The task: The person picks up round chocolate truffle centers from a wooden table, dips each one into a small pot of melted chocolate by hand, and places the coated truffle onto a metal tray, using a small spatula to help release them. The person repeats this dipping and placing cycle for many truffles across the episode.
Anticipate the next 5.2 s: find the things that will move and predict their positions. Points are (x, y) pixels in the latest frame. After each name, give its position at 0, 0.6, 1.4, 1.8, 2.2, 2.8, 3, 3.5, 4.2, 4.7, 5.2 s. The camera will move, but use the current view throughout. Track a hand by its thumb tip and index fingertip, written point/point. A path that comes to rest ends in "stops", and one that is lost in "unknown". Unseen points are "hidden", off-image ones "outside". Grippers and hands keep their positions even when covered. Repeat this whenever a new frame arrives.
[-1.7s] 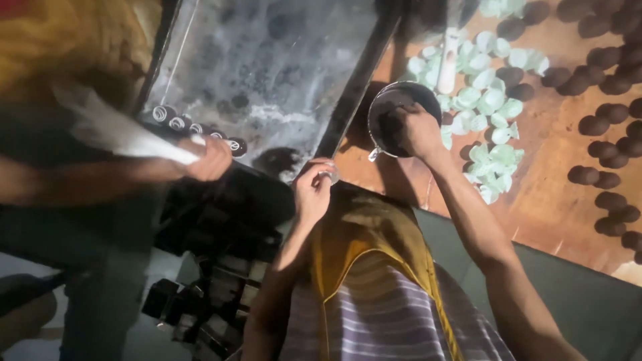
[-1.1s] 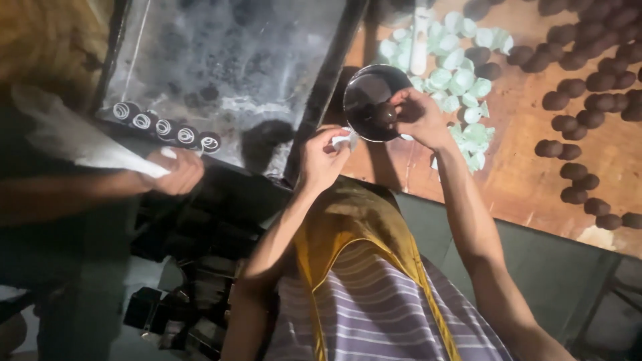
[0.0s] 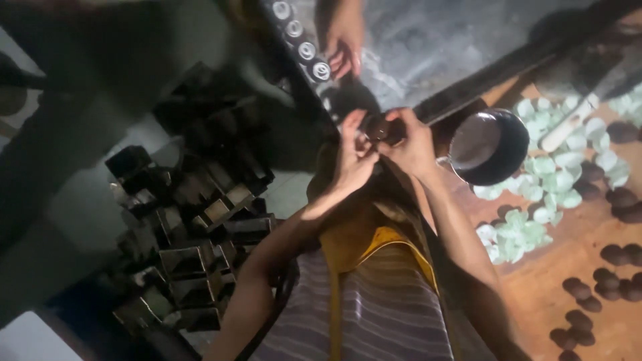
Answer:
round chocolate truffle: (378, 128) (328, 92) stops
round chocolate truffle: hidden hidden hidden (629, 268) (621, 262) (569, 203) (507, 166) (476, 155) (479, 175) (378, 135) (342, 108)
pale green paper cup: hidden hidden hidden (492, 198) (495, 201) (503, 208) (454, 195) (414, 156) (458, 170) (366, 138) hidden
small thin metal dipping tool: hidden hidden (593, 296) (587, 277) (579, 254) (567, 217) (557, 214) (532, 205) (497, 193) (396, 143) (466, 205)
left hand: (374, 153)/(359, 114) (312, 141)/(294, 104) (498, 192)/(503, 184) (487, 196)/(492, 192) (485, 202)/(493, 198) (492, 213)/(496, 209) (447, 190)/(459, 192) (412, 156)/(418, 154) (459, 175)/(468, 158) (375, 152)/(363, 118) (311, 127)/(297, 97)
right hand: (378, 141)/(390, 116) (335, 102)/(343, 80) (587, 286)/(604, 295) (612, 258)/outside (611, 249)/(629, 256) (573, 215)/(590, 193) (503, 177)/(523, 155) (484, 168)/(493, 151) (479, 195)/(502, 180) (380, 146)/(393, 129) (353, 126)/(360, 103)

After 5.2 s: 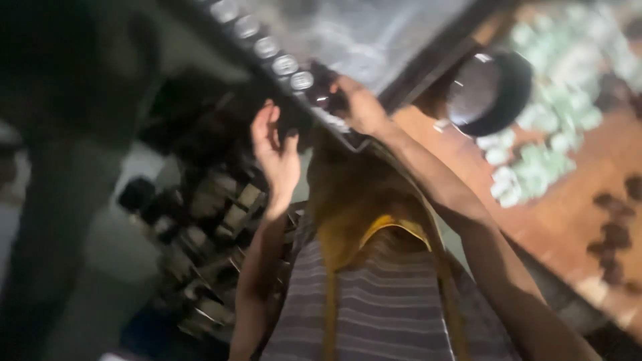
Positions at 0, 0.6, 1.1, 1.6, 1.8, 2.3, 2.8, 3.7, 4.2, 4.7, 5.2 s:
round chocolate truffle: hidden hidden hidden hidden (561, 141) (466, 103) (482, 112) (461, 133) (366, 126) (331, 116) (325, 116)
pale green paper cup: hidden (481, 141) (515, 166) (502, 154) (470, 143) (392, 139) (415, 139) (445, 136) (356, 137) hidden hidden
small thin metal dipping tool: (477, 161) (567, 199) hidden hidden hidden hidden hidden (489, 154) (521, 167) (549, 179) (573, 189)
left hand: (295, 133)/(270, 108) (469, 157)/(471, 146) (506, 172)/(509, 165) (502, 158)/(498, 153) (463, 146)/(467, 128) (388, 132)/(392, 126) (410, 139)/(419, 133) (445, 147)/(454, 120) (365, 168)/(347, 133) (333, 160)/(321, 135) (486, 173)/(487, 165)
right hand: (339, 112)/(338, 87) (554, 194)/(570, 196) (631, 126)/outside (599, 135)/(593, 126) (592, 146)/(575, 133) (465, 118)/(476, 94) (495, 128)/(509, 107) (468, 155)/(494, 138) (375, 140)/(377, 119) (355, 124)/(344, 106) (559, 185)/(575, 187)

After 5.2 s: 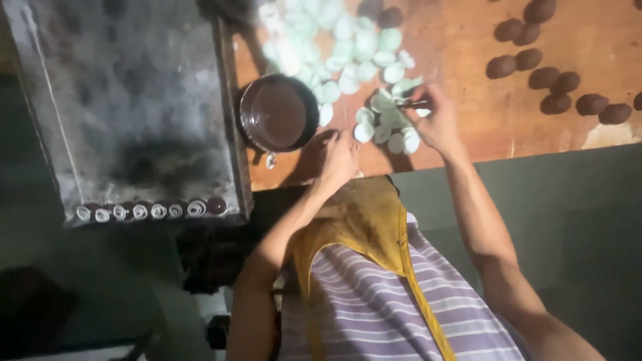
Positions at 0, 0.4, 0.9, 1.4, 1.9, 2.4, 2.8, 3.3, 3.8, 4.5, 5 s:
round chocolate truffle: hidden outside (435, 9) (297, 127) (268, 128) (283, 130) (263, 159) (213, 217) (216, 214) hidden hidden
pale green paper cup: (363, 131) (363, 131) (366, 137) (270, 185) (255, 186) (274, 154) (279, 152) (245, 203) hidden hidden hidden
small thin metal dipping tool: (413, 103) (386, 111) (350, 120) (314, 130) (303, 137) (292, 145) (282, 151) (223, 201) (297, 176) (410, 138) (467, 108)
left hand: (354, 145)/(349, 138) (363, 125)/(361, 121) (359, 138)/(355, 135) (249, 198)/(250, 198) (227, 200)/(228, 192) (260, 167)/(254, 157) (266, 170)/(249, 154) (241, 230)/(198, 218) (186, 262)/(151, 256) (338, 126)/(340, 104) (330, 96)/(331, 94)
right hand: (401, 109)/(411, 101) (442, 26)/outside outside (315, 132)/(302, 112) (282, 128)/(267, 117) (301, 138)/(290, 112) (280, 168)/(275, 142) (233, 218)/(216, 200) (238, 214)/(215, 200) (407, 138)/(422, 131) (464, 115)/(475, 108)

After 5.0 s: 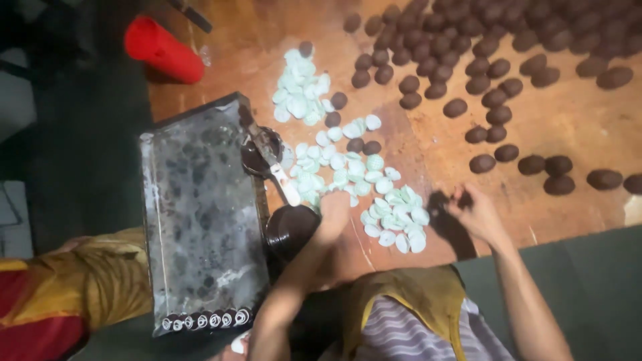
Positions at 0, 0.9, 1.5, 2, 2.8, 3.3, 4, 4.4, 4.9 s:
round chocolate truffle: hidden (440, 123) (427, 202) (399, 207) (390, 203) (381, 215) (329, 234) (316, 237) hidden
pale green paper cup: hidden hidden (360, 246) (351, 268) (351, 263) (346, 273) (302, 296) (278, 306) (254, 314)
small thin metal dipping tool: (448, 200) hidden hidden hidden hidden (392, 222) (341, 240) hidden hidden
left hand: (340, 203)/(342, 201) (363, 238)/(362, 232) (356, 243)/(357, 234) (344, 262)/(346, 258) (348, 258)/(349, 253) (341, 267)/(342, 263) (297, 291)/(299, 286) (271, 301)/(275, 294) (250, 313)/(254, 310)
right hand: (448, 205)/(455, 199) (432, 128)/(451, 112) (430, 200)/(428, 194) (405, 203)/(393, 202) (399, 211)/(392, 196) (385, 222)/(378, 202) (335, 243)/(327, 226) (321, 244)/(317, 227) (292, 251)/(280, 233)

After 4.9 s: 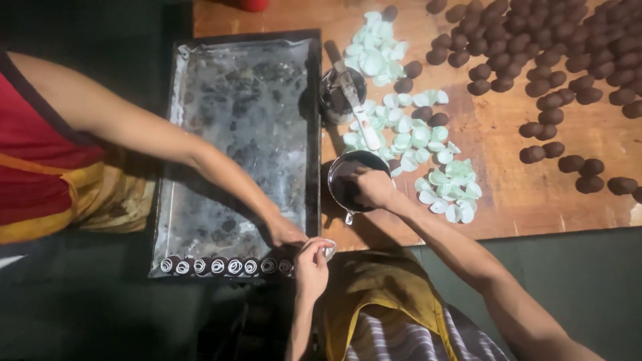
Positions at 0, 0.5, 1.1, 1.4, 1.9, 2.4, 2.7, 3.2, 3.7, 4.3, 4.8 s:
round chocolate truffle: hidden hidden hidden hidden (358, 184) (378, 180) (385, 182) (366, 200) (332, 227) (307, 267) (301, 261)
pale green paper cup: (327, 250) (341, 244) (339, 243) (331, 246) (315, 251) (330, 235) (350, 213) (351, 210) (325, 237) hidden hidden
small thin metal dipping tool: hidden hidden hidden hidden hidden (392, 178) (402, 178) (384, 198) (344, 220) hidden hidden
left hand: (321, 249)/(328, 245) (336, 244)/(340, 236) (337, 244)/(340, 235) (327, 248)/(331, 238) (311, 251)/(314, 242) (328, 235)/(329, 225) (353, 216)/(350, 206) (359, 216)/(347, 200) (339, 243)/(312, 224) (263, 327)/(229, 316) (255, 310)/(233, 299)
right hand: (359, 199)/(349, 179) (360, 191)/(352, 183) (363, 190)/(364, 185) (363, 187)/(361, 180) (365, 190)/(358, 176) (389, 188)/(381, 168) (402, 188)/(393, 170) (376, 213)/(377, 189) (336, 240)/(337, 218) (313, 266)/(297, 256) (311, 264)/(298, 253)

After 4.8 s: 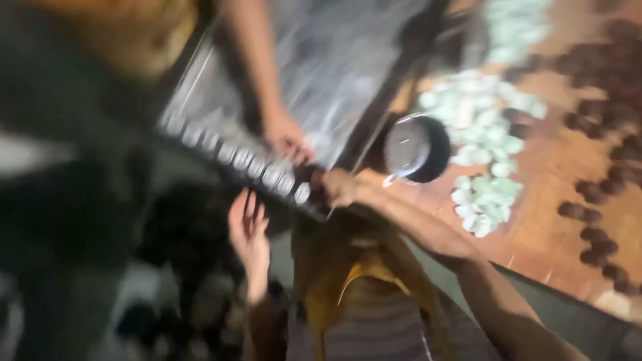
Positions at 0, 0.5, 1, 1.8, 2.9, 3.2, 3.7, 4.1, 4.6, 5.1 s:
round chocolate truffle: hidden hidden hidden (637, 129) (549, 196) (565, 216) (543, 192) (468, 167) (418, 151) (446, 167)
pale green paper cup: hidden hidden hidden (506, 169) (472, 184) (481, 190) (406, 185) (336, 191) (319, 171) (367, 169)
small thin metal dipping tool: hidden (481, 197) (550, 230) hidden hidden hidden hidden hidden hidden hidden
left hand: (262, 216)/(244, 196) (442, 197)/(454, 181) (494, 170)/(508, 160) (505, 167)/(506, 166) (472, 183)/(473, 182) (481, 187)/(482, 184) (402, 187)/(407, 181) (335, 188)/(332, 182) (319, 176)/(324, 171) (364, 168)/(371, 162)
right hand: (328, 200)/(321, 183) (476, 205)/(483, 196) (546, 235)/(559, 234) (588, 126)/(614, 122) (546, 179)/(534, 174) (559, 199)/(539, 203) (534, 176)/(515, 175) (455, 176)/(452, 155) (412, 164)/(413, 149) (437, 174)/(442, 157)

